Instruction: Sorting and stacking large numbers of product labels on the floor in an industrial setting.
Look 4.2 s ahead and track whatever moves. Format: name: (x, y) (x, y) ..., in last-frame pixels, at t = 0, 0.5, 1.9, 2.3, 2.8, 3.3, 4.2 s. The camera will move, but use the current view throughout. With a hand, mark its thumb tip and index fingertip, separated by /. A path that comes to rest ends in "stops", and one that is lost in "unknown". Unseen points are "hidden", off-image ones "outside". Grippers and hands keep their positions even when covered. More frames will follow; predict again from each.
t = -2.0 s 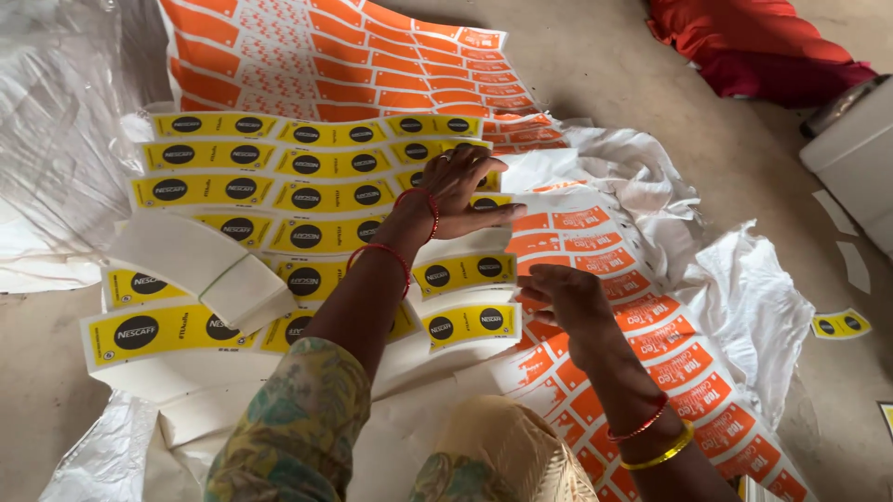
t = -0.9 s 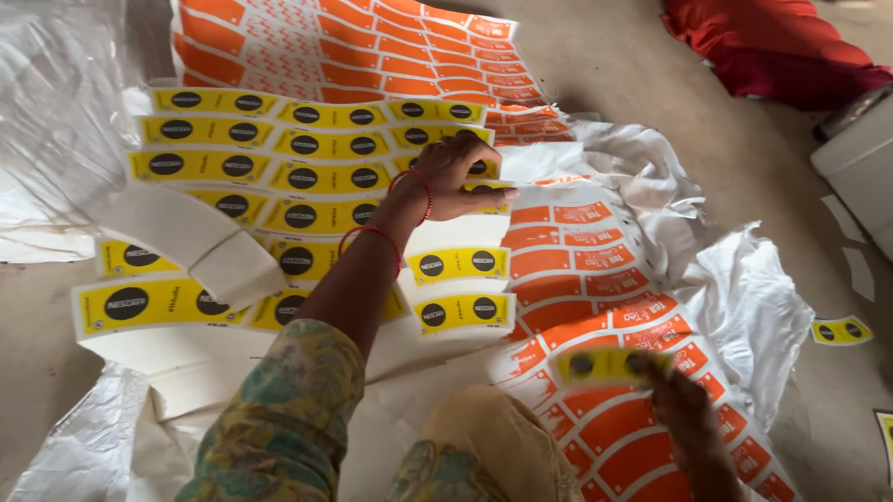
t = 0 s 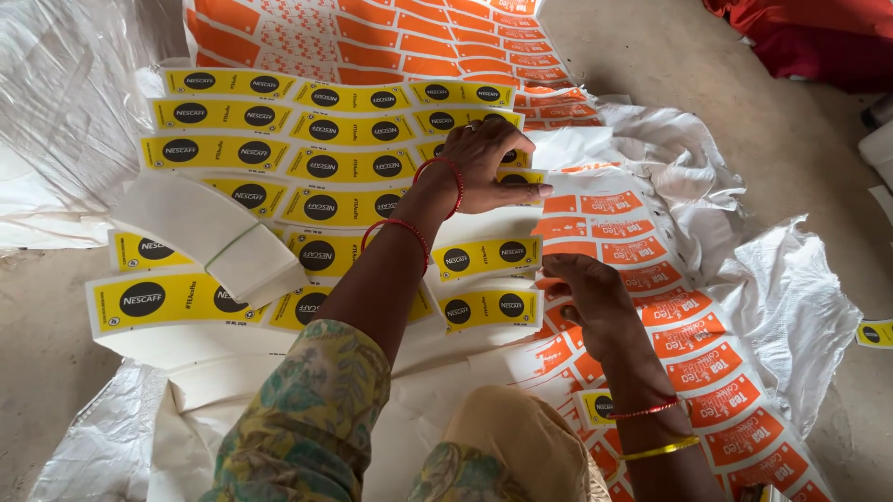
thin bundle of yellow Nescafe labels: hidden hidden (486, 252) (483, 253) (650, 390) hidden hidden
right hand: (551, 261)/(544, 267) (505, 243)/(511, 260) (549, 254)/(537, 255) (503, 247)/(511, 264) (688, 392)/(677, 401) (598, 309)/(591, 291) (503, 236)/(508, 254)

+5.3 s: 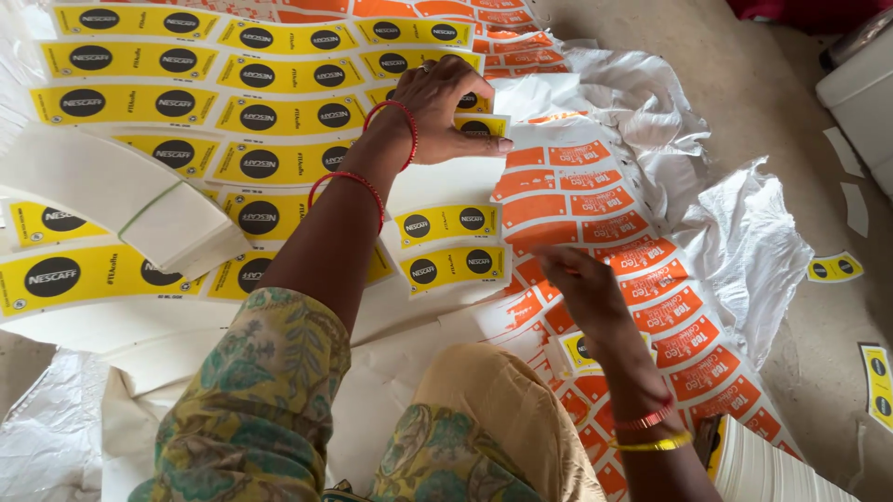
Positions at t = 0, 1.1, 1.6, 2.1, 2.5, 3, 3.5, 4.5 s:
thin bundle of yellow Nescafe labels: (445, 222) (444, 219) (439, 223) (619, 213) (607, 348) hidden hidden hidden
thin bundle of yellow Nescafe labels: hidden hidden hidden (431, 225) (431, 225) (431, 225) (431, 225) (626, 323)
right hand: (549, 265)/(542, 255) (477, 203)/(486, 227) (466, 201)/(473, 212) (669, 215)/(665, 232) (638, 345)/(637, 364) (510, 250)/(498, 239) (498, 232)/(490, 230) (673, 326)/(666, 335)

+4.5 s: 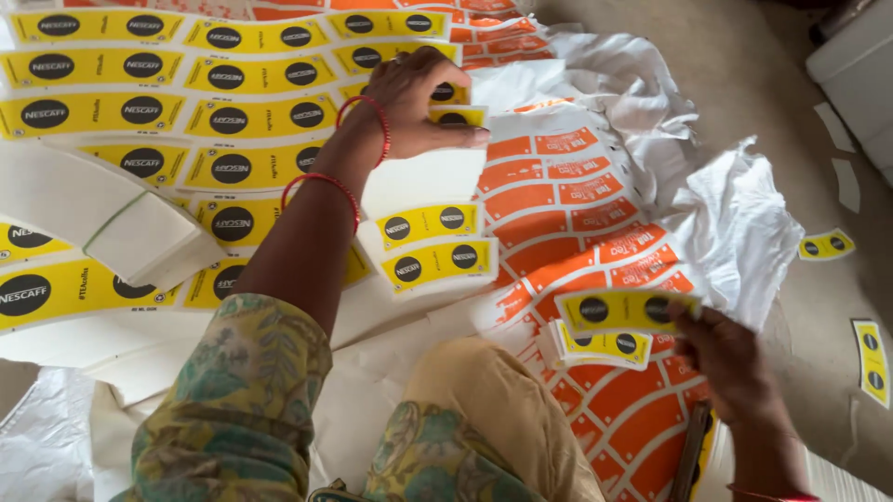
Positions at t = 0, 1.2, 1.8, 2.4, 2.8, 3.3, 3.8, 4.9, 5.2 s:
small stack of yellow Nescafe labels: (604, 344) (630, 374) (637, 380) (678, 383) (670, 391) (680, 395) (656, 388) (680, 374) (684, 386)
left hand: (478, 148)/(460, 91) (606, 394)/(594, 332) (590, 364)/(612, 333) (642, 385)/(643, 346) (616, 372)/(628, 343) (641, 382)/(659, 356) (617, 374)/(645, 349) (638, 383)/(652, 346) (635, 378)/(655, 352)
right hand: (674, 310)/(667, 320) (638, 393)/(624, 347) (621, 402)/(652, 359) (664, 395)/(683, 350) (659, 403)/(688, 360) (656, 404)/(680, 372) (629, 408)/(665, 376) (680, 396)/(762, 358) (709, 435)/(787, 404)

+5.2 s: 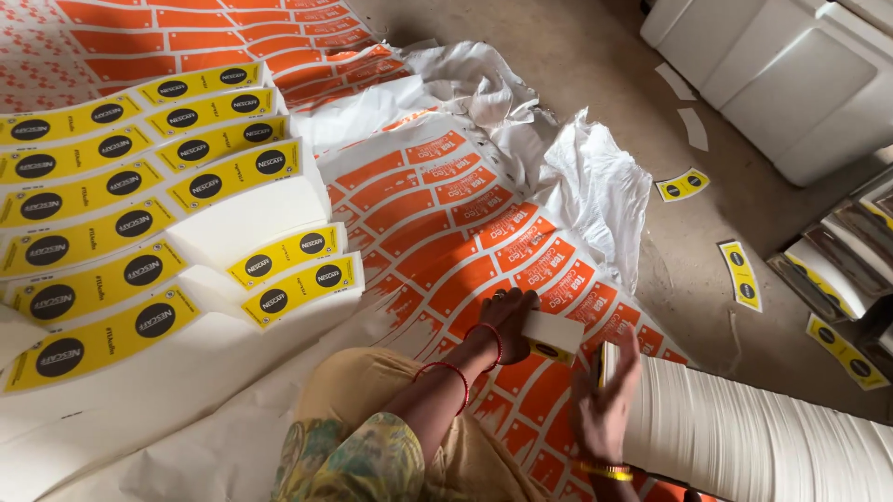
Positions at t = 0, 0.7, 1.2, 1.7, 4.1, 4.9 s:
small stack of yellow Nescafe labels: (553, 336) (552, 319) (561, 334) (545, 350) outside hidden
left hand: (522, 342)/(533, 314) (538, 342)/(536, 309) (550, 351)/(536, 309) (518, 358)/(537, 324) unknown
right hand: (572, 372)/(620, 326) (544, 369)/(595, 322) (557, 350)/(604, 298) (532, 373)/(556, 337) outside outside

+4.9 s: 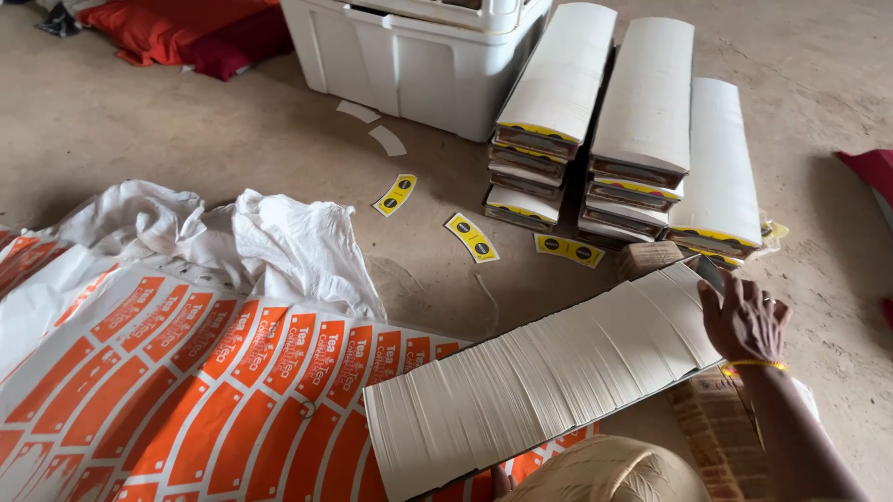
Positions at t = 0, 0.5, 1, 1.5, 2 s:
right hand: (698, 287)/(719, 269) (655, 286)/(654, 266) (612, 293)/(612, 269) (528, 305)/(519, 285) outside

